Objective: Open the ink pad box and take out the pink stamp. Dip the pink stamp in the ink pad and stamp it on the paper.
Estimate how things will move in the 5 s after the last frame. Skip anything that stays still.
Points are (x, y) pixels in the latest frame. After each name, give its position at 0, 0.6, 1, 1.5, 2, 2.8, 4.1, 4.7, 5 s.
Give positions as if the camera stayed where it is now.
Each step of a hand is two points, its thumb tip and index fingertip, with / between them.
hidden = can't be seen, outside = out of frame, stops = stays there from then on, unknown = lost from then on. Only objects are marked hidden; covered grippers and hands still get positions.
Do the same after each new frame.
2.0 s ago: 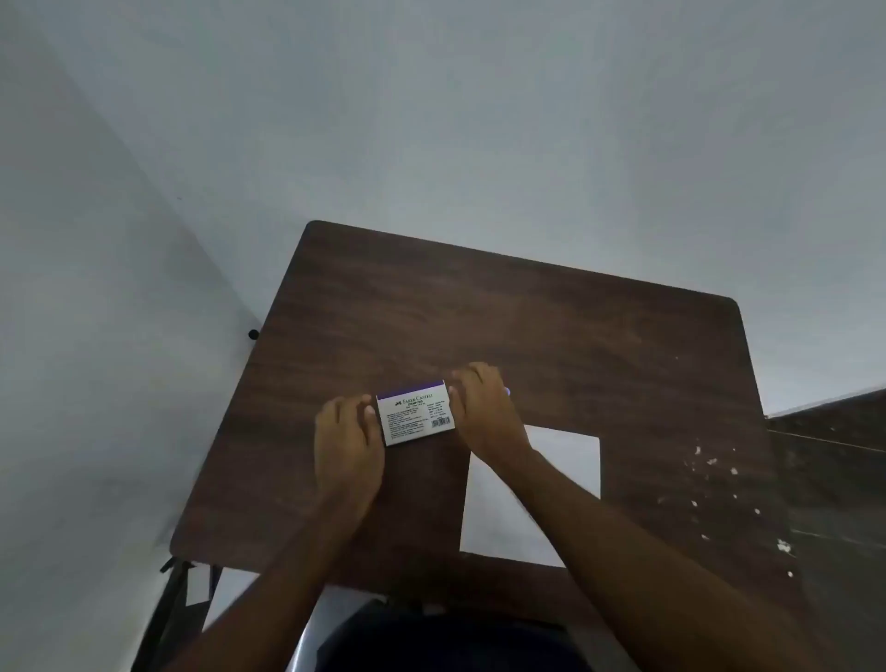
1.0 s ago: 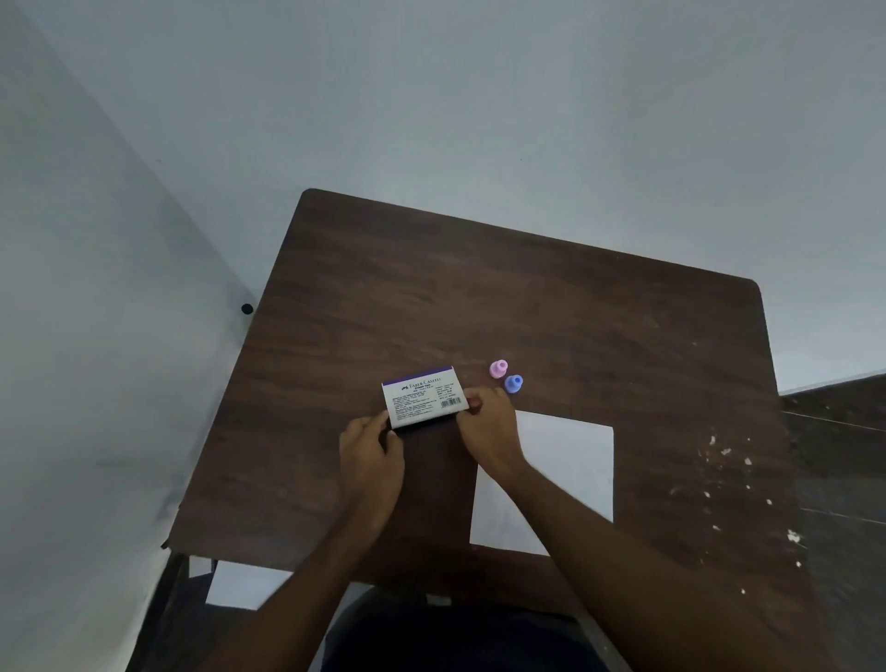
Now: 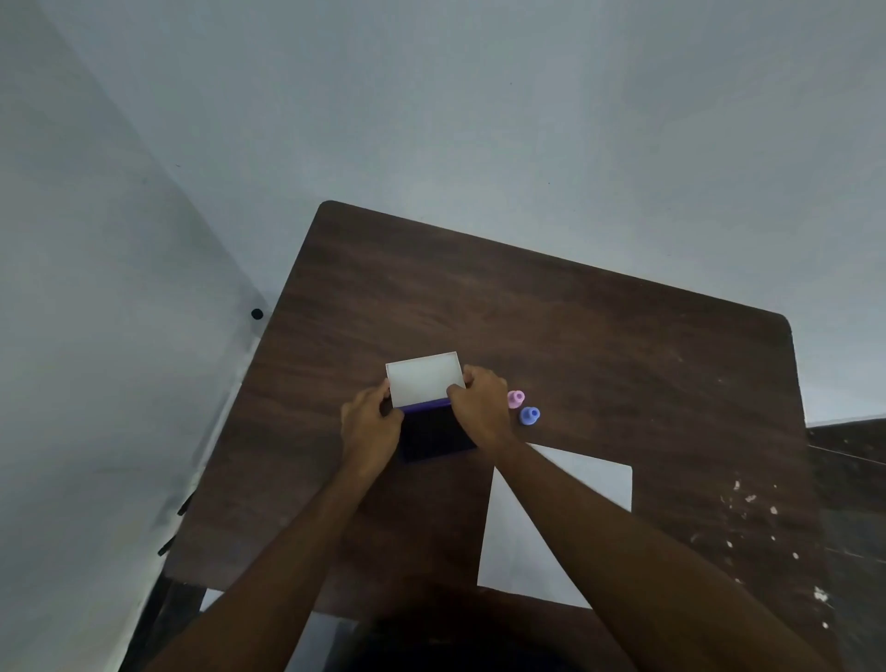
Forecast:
pink stamp: (515, 399) (515, 399) (516, 398) (506, 395) (482, 442) (480, 445) (491, 424) (475, 430) (465, 431)
pink stamp cap: hidden hidden hidden (494, 392) (472, 440) (468, 442) (382, 443) hidden hidden
left hand: (393, 408)/(389, 376) (401, 423)/(391, 382) (407, 426)/(398, 391) (452, 401)/(452, 387) (477, 437)/(477, 429) (470, 450)/(469, 430) (388, 451)/(380, 439) (444, 464)/(421, 394) (436, 461)/(418, 401)
right hand: (452, 386)/(455, 383) (512, 386)/(531, 389) (514, 386)/(524, 401) (506, 396)/(510, 386) (490, 437)/(487, 431) (483, 442)/(474, 444) (497, 422)/(479, 420) (470, 424)/(473, 434) (460, 435)/(467, 433)

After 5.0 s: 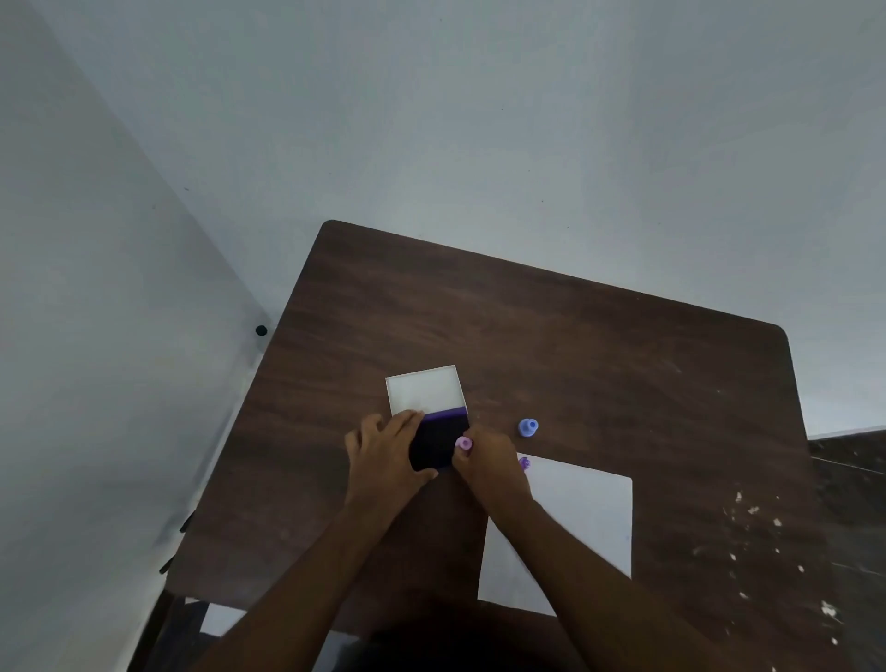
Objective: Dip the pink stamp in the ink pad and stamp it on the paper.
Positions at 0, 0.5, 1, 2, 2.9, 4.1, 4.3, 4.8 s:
pink stamp: (464, 443) (464, 444) (464, 443) (552, 472) (543, 469) (542, 467) (543, 467) (581, 456)
left hand: (436, 473)/(418, 414) (437, 472)/(418, 411) (437, 476)/(419, 415) (525, 470)/(504, 454) (522, 468)/(502, 447) (522, 473)/(502, 447) (521, 475)/(501, 450) (521, 479)/(502, 455)
right hand: (459, 448)/(466, 446) (461, 446)/(468, 443) (463, 446)/(470, 442) (544, 468)/(555, 472) (530, 469)/(544, 472) (525, 468)/(542, 473) (524, 467)/(542, 472) (574, 449)/(581, 461)

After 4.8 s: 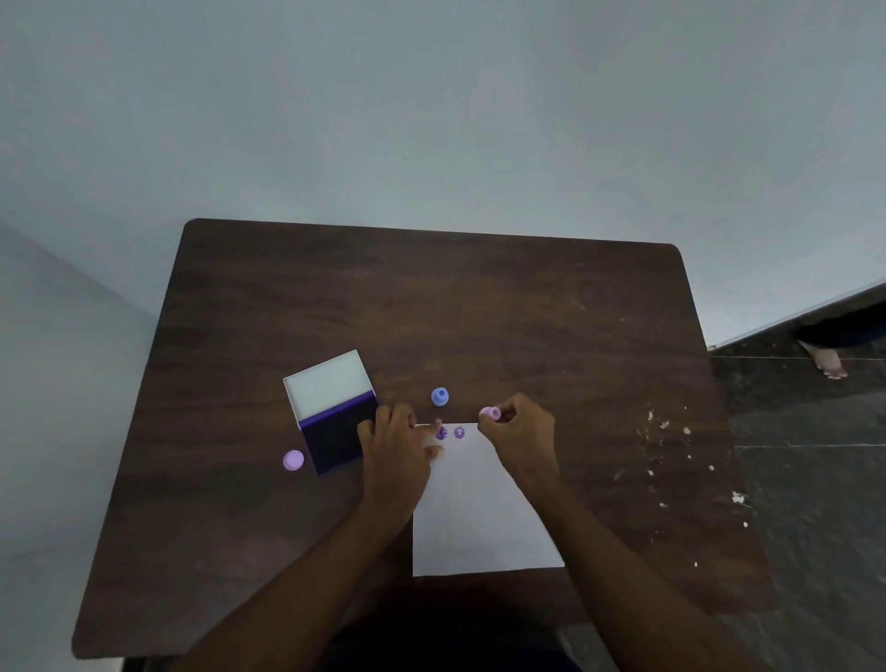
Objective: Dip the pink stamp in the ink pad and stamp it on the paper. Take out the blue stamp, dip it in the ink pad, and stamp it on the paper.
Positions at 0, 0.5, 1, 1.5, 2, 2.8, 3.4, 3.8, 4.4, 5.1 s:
pink stamp: (490, 414) (481, 420) (436, 411) (350, 424) (322, 434) (288, 451) (296, 444) (336, 411) (417, 382) (417, 384)
pink stamp cap: (293, 460) (293, 460) (293, 458) (292, 457) (290, 454) (289, 452) (296, 444) (336, 414) hidden hidden
left hand: (440, 449)/(418, 430) (427, 439)/(412, 418) (351, 449)/(342, 428) (292, 463)/(279, 447) (295, 463)/(286, 446) (293, 467)/(282, 445) (302, 460)/(290, 438) (332, 455)/(313, 413) (399, 407)/(389, 383) (399, 414)/(392, 392)
right hand: (482, 409)/(491, 419) (469, 418)/(482, 422) (428, 409)/(442, 411) (349, 419)/(361, 417) (319, 431)/(331, 427) (294, 448)/(297, 441) (299, 445)/(303, 437) (338, 409)/(350, 400) (416, 371)/(425, 386) (433, 395)/(439, 388)

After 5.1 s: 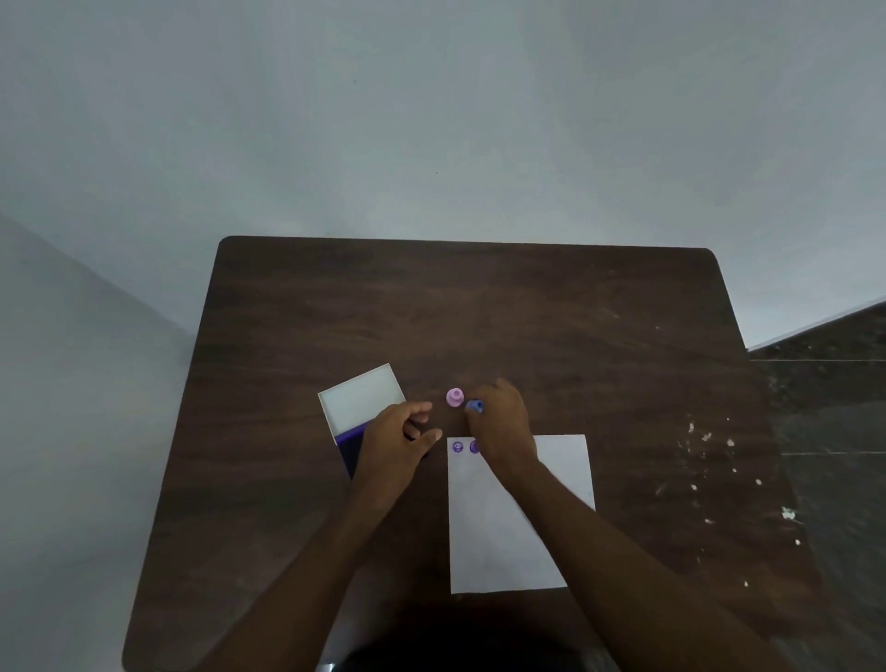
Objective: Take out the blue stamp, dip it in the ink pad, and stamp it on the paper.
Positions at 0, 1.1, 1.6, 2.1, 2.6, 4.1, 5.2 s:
blue stamp: (475, 406) (460, 422) (456, 416) (431, 424) (407, 429) (396, 449) (445, 432)
blue stamp cap: hidden (448, 421) (410, 430) (334, 474) hidden hidden (325, 467)
left hand: (435, 429)/(427, 406) (446, 429)/(438, 418) (412, 444)/(409, 420) (329, 487)/(326, 471) (405, 465)/(375, 407) (379, 486)/(345, 423) (417, 478)/(398, 436)
right hand: (467, 408)/(473, 401) (457, 420)/(452, 419) (467, 418)/(447, 412) (434, 422)/(410, 417) (411, 427)/(384, 426) (388, 454)/(400, 451) (449, 430)/(445, 435)

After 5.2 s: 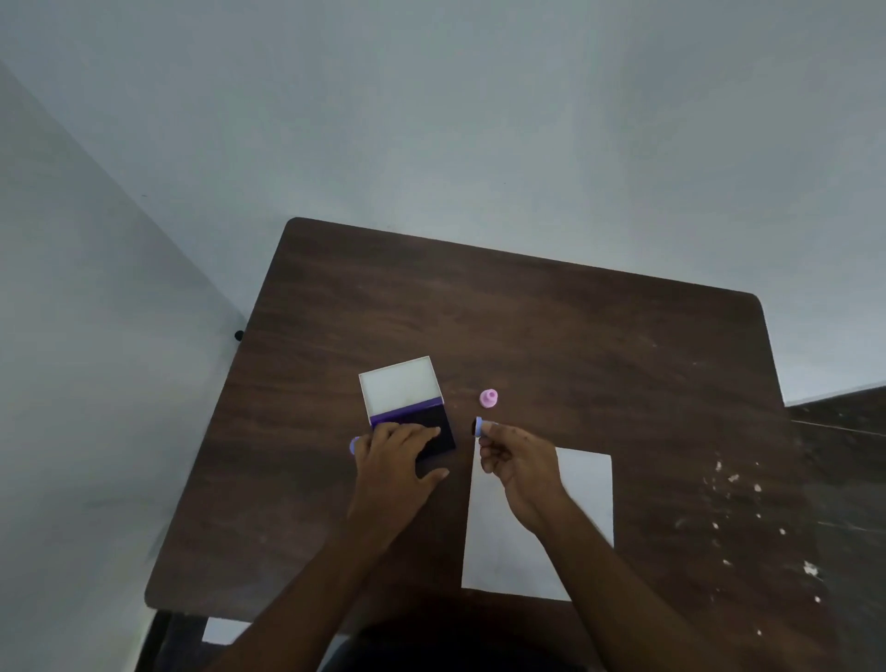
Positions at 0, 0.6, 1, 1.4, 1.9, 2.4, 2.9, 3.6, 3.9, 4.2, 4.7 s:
blue stamp: (480, 427) (559, 454) (540, 454) (537, 455) (533, 454) (533, 454) (561, 448) (535, 431) (492, 421) (449, 422) (402, 426)
left hand: (446, 468)/(432, 426) (523, 464)/(505, 436) (517, 470)/(493, 441) (518, 461)/(490, 428) (517, 465)/(490, 432) (519, 462)/(493, 427) (517, 494)/(500, 449) (424, 451)/(417, 434) (373, 456)/(359, 433) (364, 455)/(351, 435) (370, 460)/(358, 436)
right hand: (483, 426)/(478, 431) (552, 456)/(561, 456) (527, 459)/(541, 459) (528, 463)/(539, 462) (525, 461)/(535, 460) (520, 458)/(534, 460) (552, 446)/(558, 456) (536, 427)/(533, 439) (488, 416)/(490, 425) (443, 418)/(446, 425) (398, 424)/(404, 424)

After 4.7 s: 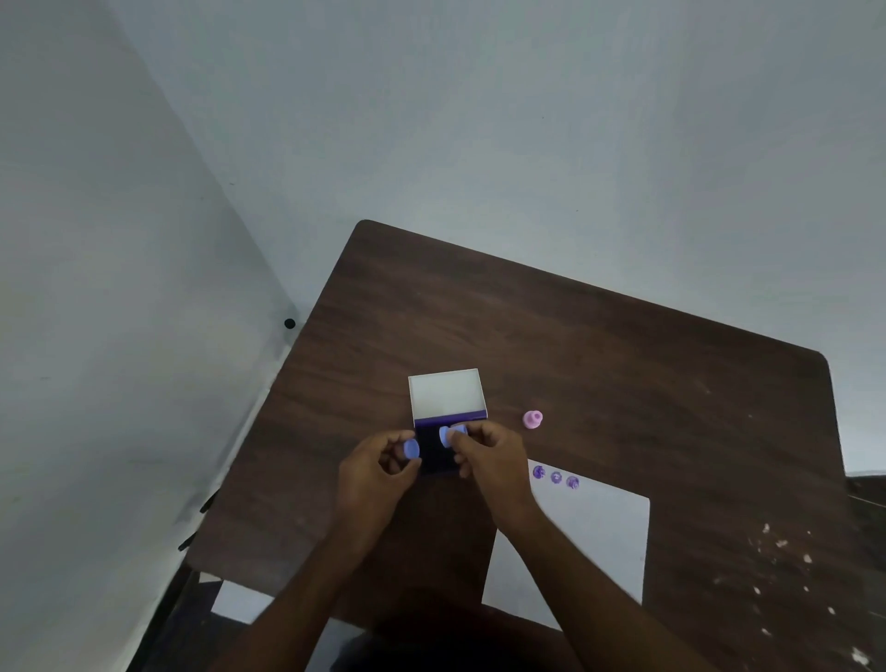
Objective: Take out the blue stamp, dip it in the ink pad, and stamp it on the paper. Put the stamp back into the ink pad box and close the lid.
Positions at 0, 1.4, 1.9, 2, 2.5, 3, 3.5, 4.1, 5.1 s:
blue stamp: (451, 434) (443, 442) (452, 436) (461, 433) (563, 440) (550, 430) (550, 431) hidden hidden
blue stamp cap: (411, 449) (431, 443) (441, 436) (450, 434) hidden hidden hidden hidden hidden
left hand: (415, 462)/(406, 437) (435, 458)/(431, 434) (440, 456)/(431, 410) (447, 459)/(439, 417) (522, 457)/(516, 432) (530, 455)/(522, 443) (527, 443)/(517, 435) (435, 419)/(439, 408) (410, 410)/(402, 387)
right hand: (447, 431)/(453, 433) (446, 444)/(441, 437) (455, 436)/(455, 427) (463, 435)/(467, 426) (556, 438)/(563, 439) (542, 427)/(549, 434) (535, 426)/(551, 425) (518, 397)/(517, 379) (493, 395)/(491, 379)

